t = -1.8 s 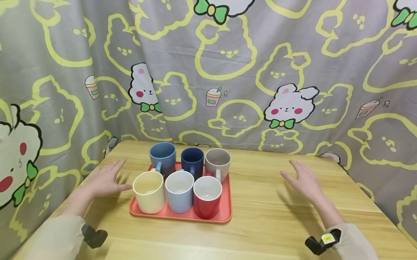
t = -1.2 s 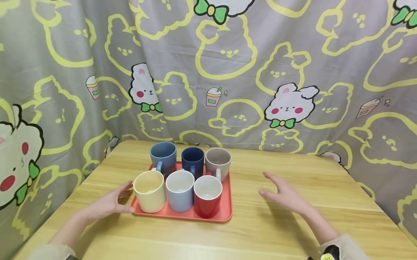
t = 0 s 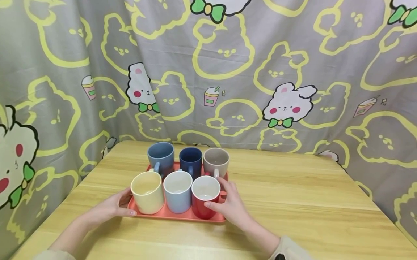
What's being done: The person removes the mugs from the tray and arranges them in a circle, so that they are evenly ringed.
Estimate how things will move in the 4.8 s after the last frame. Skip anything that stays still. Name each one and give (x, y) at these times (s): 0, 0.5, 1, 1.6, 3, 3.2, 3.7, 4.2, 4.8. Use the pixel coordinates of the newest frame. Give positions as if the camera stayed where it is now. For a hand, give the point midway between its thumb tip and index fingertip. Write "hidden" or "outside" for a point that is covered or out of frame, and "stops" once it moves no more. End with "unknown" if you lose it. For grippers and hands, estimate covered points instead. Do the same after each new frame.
red mug with white interior: (206, 197) (206, 197) (204, 198) (204, 198) (256, 202) (269, 194) (277, 183) (276, 177) (276, 172)
right hand: (210, 192) (206, 192) (204, 193) (204, 193) (258, 195) (271, 187) (281, 175) (281, 170) (282, 169)

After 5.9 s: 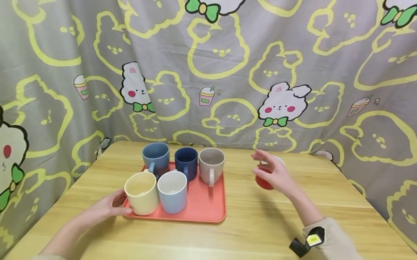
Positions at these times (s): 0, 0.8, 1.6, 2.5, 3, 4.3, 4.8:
light blue mug with white interior: (173, 192) (173, 192) (172, 192) (175, 196) (183, 206) (288, 198) (301, 188)
right hand: (255, 162) (184, 183) (172, 185) (174, 188) (183, 196) (295, 189) (310, 180)

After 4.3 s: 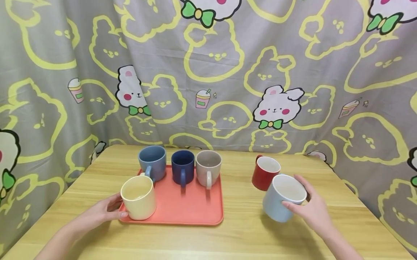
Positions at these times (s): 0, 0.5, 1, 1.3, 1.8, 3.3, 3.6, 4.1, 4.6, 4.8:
light blue mug with white interior: (284, 198) (296, 188) (292, 181) stops
right hand: (290, 189) (305, 180) (299, 173) (298, 174) (298, 175) (197, 184) (165, 190) (143, 187) (137, 190) (137, 191)

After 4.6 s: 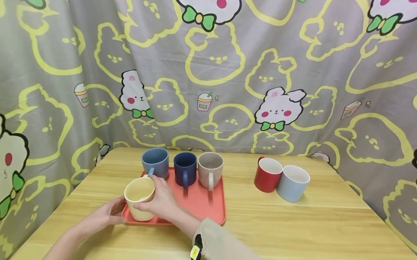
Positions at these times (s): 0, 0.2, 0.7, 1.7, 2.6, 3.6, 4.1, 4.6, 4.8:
pale yellow mug: (141, 199) (141, 199) (140, 198) (143, 199) (171, 211) (238, 196) (246, 187) stops
right hand: (140, 191) (140, 192) (138, 193) (141, 192) (170, 203) (241, 190) (249, 181) stops

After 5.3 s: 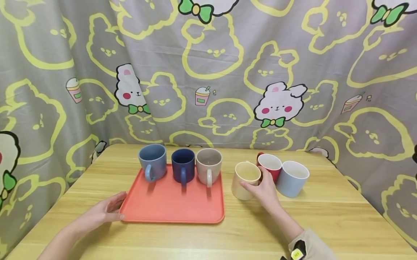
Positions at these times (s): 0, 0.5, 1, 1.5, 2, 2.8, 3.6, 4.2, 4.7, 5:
taupe mug: (208, 166) (208, 166) (208, 166) (208, 166) (208, 166) (209, 166) (213, 172) (229, 183) (267, 193) (285, 198)
right hand: (250, 176) (256, 176) (256, 175) (264, 168) (240, 165) (207, 180) (218, 184) (248, 203) (292, 216) (311, 222)

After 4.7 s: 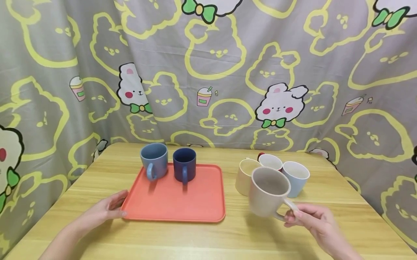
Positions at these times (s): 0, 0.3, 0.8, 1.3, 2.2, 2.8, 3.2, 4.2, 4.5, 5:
taupe mug: (268, 192) (286, 197) (302, 200) stops
right hand: (293, 216) (311, 222) (325, 223) (326, 222) (332, 213) (290, 181) (243, 169) (185, 179) (180, 179) (183, 182)

